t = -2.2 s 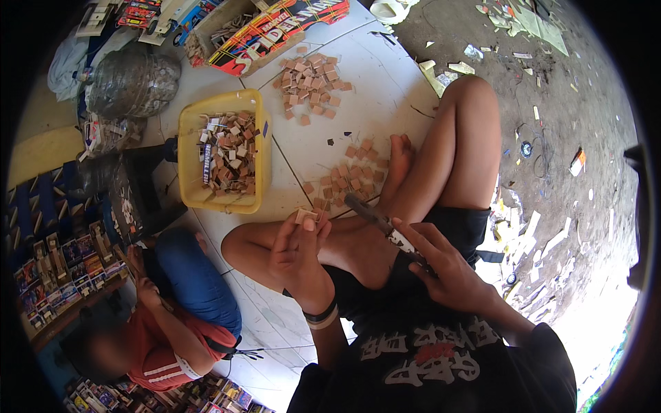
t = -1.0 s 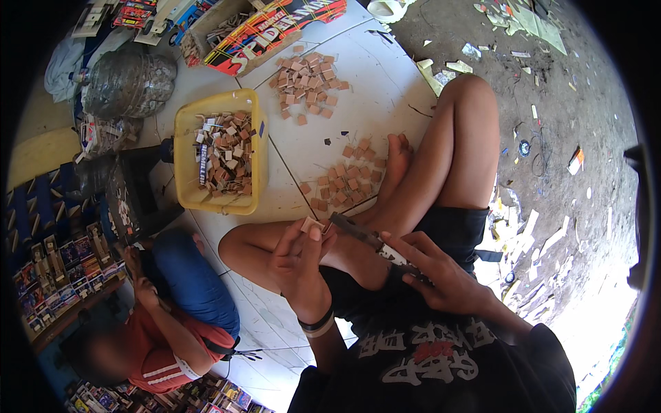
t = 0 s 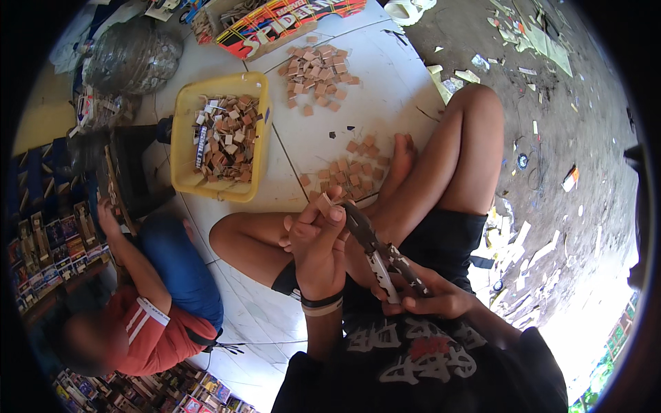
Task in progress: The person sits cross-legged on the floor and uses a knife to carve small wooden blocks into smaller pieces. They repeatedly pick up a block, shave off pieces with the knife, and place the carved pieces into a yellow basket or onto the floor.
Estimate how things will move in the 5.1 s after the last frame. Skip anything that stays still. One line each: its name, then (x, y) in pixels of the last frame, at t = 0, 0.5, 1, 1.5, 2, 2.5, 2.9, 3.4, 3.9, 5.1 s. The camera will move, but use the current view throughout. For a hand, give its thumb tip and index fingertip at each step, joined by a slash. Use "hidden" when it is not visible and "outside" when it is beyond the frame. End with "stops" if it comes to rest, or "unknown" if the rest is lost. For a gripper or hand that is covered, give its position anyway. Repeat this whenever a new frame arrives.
metal pliers with worn black-and-white handles: (376, 252) (392, 238) (386, 229) (377, 230) (388, 231) (422, 216) (435, 211) (420, 212) (406, 217) (391, 223)
small brown square piece with thin stick: (325, 202) (334, 191) (353, 191) (344, 198) (348, 201) (371, 189) hidden hidden hidden hidden
small brown square piece with thin stick: (305, 180) (305, 180) (305, 180) (305, 180) (305, 180) (305, 180) (311, 177) (319, 172) (347, 198) (349, 192)
left hand: (333, 215)/(334, 201) (322, 193)/(329, 182) (351, 198)/(349, 184) (342, 205)/(340, 189) (345, 207)/(344, 191) (368, 198)/(367, 186) (321, 155)/(308, 151) (321, 176)/(317, 165) (347, 203)/(342, 194) (354, 195)/(344, 182)
right hand: (403, 307)/(373, 261) (412, 293)/(399, 241) (401, 284)/(397, 235) (389, 289)/(390, 238) (398, 292)/(391, 258) (419, 265)/(419, 257) (430, 251)/(432, 232) (421, 260)/(422, 240) (415, 265)/(412, 238) (400, 284)/(391, 252)

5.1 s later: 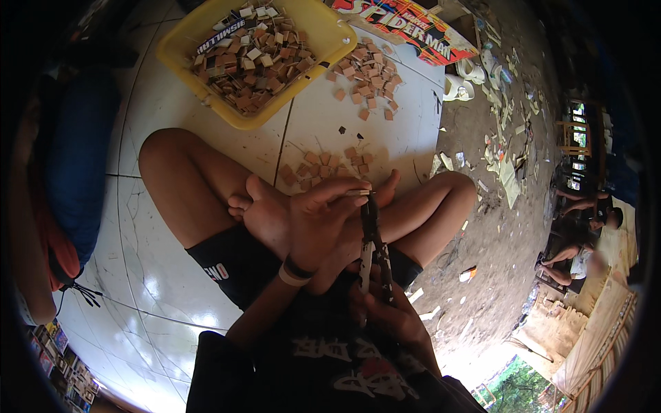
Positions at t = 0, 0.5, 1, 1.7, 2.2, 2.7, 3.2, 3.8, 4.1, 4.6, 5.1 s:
metal pliers with worn black-and-white handles: (372, 242) (369, 247) (366, 246) (379, 249) (371, 249) (371, 251) (377, 249) (378, 245) (378, 246) (375, 258) (367, 254)
small brown square piece with thin stick: (356, 193) (355, 195) (355, 202) (337, 192) (339, 193) (339, 196) (346, 187) (350, 188) (351, 188) (352, 198) (346, 191)
left hand: (361, 199)/(363, 183) (353, 203)/(359, 184) (349, 207)/(354, 188) (333, 187)/(339, 188) (340, 195)/(341, 190) (353, 204)/(348, 188) (347, 202)/(343, 193) (353, 201)/(346, 196) (354, 201)/(348, 194) (361, 212)/(365, 196) (346, 199)/(349, 185)
right hand: (364, 301)/(353, 267) (355, 308)/(349, 271) (366, 282)/(376, 246) (375, 284)/(386, 240) (363, 288)/(374, 244) (364, 288)/(377, 245) (369, 284)/(375, 251) (368, 285)/(381, 240) (367, 286)/(382, 243) (378, 318)/(357, 287) (374, 311)/(352, 277)

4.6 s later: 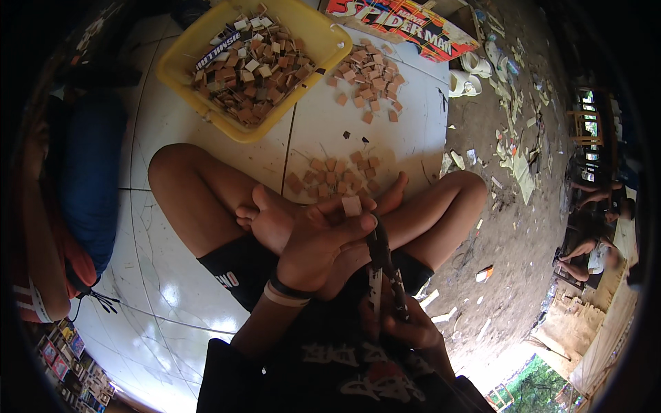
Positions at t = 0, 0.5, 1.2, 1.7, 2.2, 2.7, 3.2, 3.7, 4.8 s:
metal pliers with worn black-and-white handles: (381, 263) (373, 260) (375, 262) (378, 258) (368, 270) (399, 258) (390, 257) (366, 255) (367, 259)
small brown square piece with thin stick: (351, 205) (346, 199) (357, 212) (360, 216) (354, 229) hidden hidden hidden hidden
small brown square piece with thin stick: hidden hidden hidden hidden hidden hidden (329, 164) (337, 214) (337, 214)
left hand: (363, 219)/(368, 202) (348, 206)/(353, 191) (355, 224)/(362, 205) (358, 227)/(365, 209) (352, 237)/(361, 220) (347, 181)/(341, 153) (334, 173)/(329, 162) (343, 220)/(332, 206) (339, 219)/(334, 206)
right hand: (384, 324)/(363, 292) (380, 317)/(359, 282) (382, 321)/(369, 275) (382, 320)/(367, 282) (359, 313)/(354, 301) (388, 293)/(387, 274) (379, 296)/(377, 275) (364, 305)/(367, 269) (362, 311)/(364, 281)

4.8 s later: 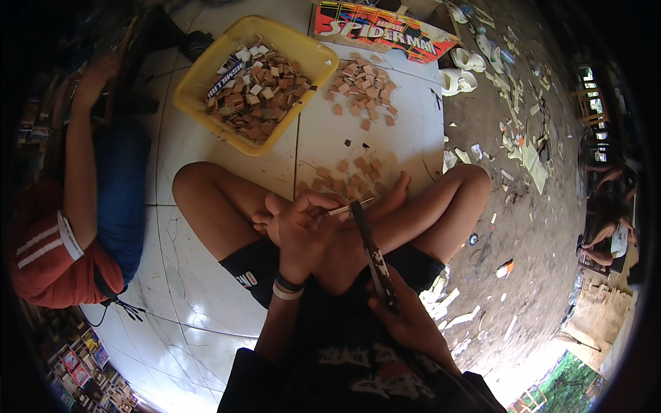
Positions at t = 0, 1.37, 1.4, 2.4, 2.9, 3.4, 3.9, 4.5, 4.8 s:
metal pliers with worn black-and-white handles: (372, 251) (375, 251) (375, 251) (377, 251) (375, 252) (371, 270) (382, 260) stops
small brown square piece with thin stick: (339, 211) (331, 201) (331, 202) (333, 199) (329, 204) (332, 212) (336, 201) (353, 219) (355, 221)
left hand: (342, 216)/(335, 203) (328, 203)/(325, 192) (329, 205)/(326, 193) (345, 211)/(334, 195) (340, 214)/(327, 196) (350, 222)/(355, 199) (329, 206)/(330, 196) (347, 221)/(347, 208) (346, 222)/(347, 211)
right hand: (370, 301)/(370, 272) (381, 291)/(386, 241) (380, 292)/(385, 242) (378, 291)/(387, 240) (377, 294)/(385, 241) (381, 322)/(360, 293) (385, 311)/(376, 269) stops

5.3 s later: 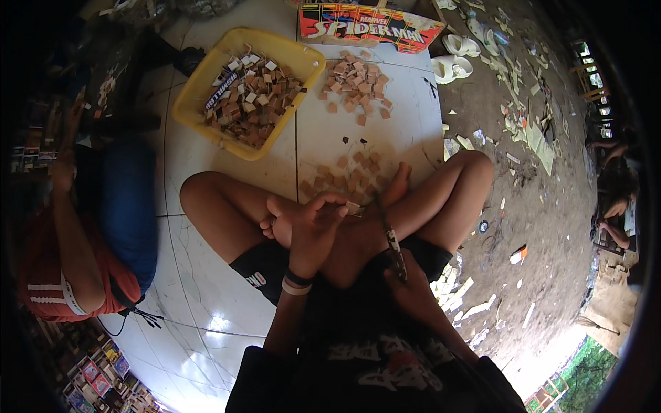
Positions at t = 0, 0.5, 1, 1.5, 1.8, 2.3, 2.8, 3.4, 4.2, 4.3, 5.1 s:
metal pliers with worn black-and-white handles: (389, 233) (410, 230) (396, 229) (391, 233) (383, 231) (364, 238) (361, 239) (362, 238) (374, 240) (374, 237) (373, 245)
small brown square piece with thin stick: hidden hidden hidden (323, 173) (318, 182) (328, 191) (328, 197) (332, 201) (317, 189) (322, 194) (332, 191)
left hand: (345, 211)/(344, 200) (320, 172)/(319, 164) (317, 178)/(320, 170) (328, 181)/(331, 167) (323, 184)/(319, 176) (323, 198)/(319, 186) (328, 203)/(320, 191) (326, 205)/(322, 195) (318, 195)/(315, 179) (323, 196)/(320, 180) (347, 201)/(347, 184)
right hand: (385, 272)/(390, 256) (398, 265)/(399, 252) (386, 266)/(386, 249) (383, 270)/(383, 252) (377, 271)/(377, 250) (364, 286)/(364, 243) (361, 288)/(359, 259) (373, 278)/(377, 236) (384, 282)/(383, 236) (382, 282)/(382, 235) (385, 297)/(365, 276)

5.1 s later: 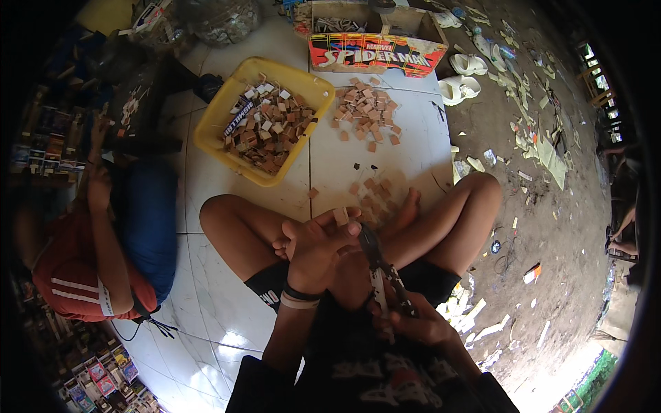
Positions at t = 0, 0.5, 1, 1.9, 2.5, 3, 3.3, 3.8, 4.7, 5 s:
metal pliers with worn black-and-white handles: (379, 267) (381, 269) (387, 265) (385, 264) (406, 252) (396, 252) (389, 252) (388, 250) (384, 240) (376, 250)
small brown square piece with thin stick: (341, 216) (344, 212) (354, 224) (355, 235) hidden hidden hidden hidden hidden hidden
small brown square piece with thin stick: (313, 193) (313, 193) (313, 193) (313, 193) (332, 195) (353, 196) (362, 211) (362, 211) (356, 215) (350, 206)
left hand: (354, 226)/(355, 209) (341, 217)/(346, 207) (354, 233)/(358, 215) (358, 244)/(362, 232) (317, 190)/(312, 177) (346, 196)/(344, 186) (355, 214)/(355, 204) (354, 215)/(357, 209) (364, 215)/(349, 211) (357, 205)/(351, 195)
right hand: (389, 316)/(372, 296) (392, 317)/(372, 297) (390, 310)/(386, 275) (385, 300)/(391, 287) (397, 281)/(397, 269) (388, 293)/(396, 258) (382, 295)/(390, 255) (382, 290)/(392, 251) (399, 268)/(404, 232) (382, 286)/(390, 243)

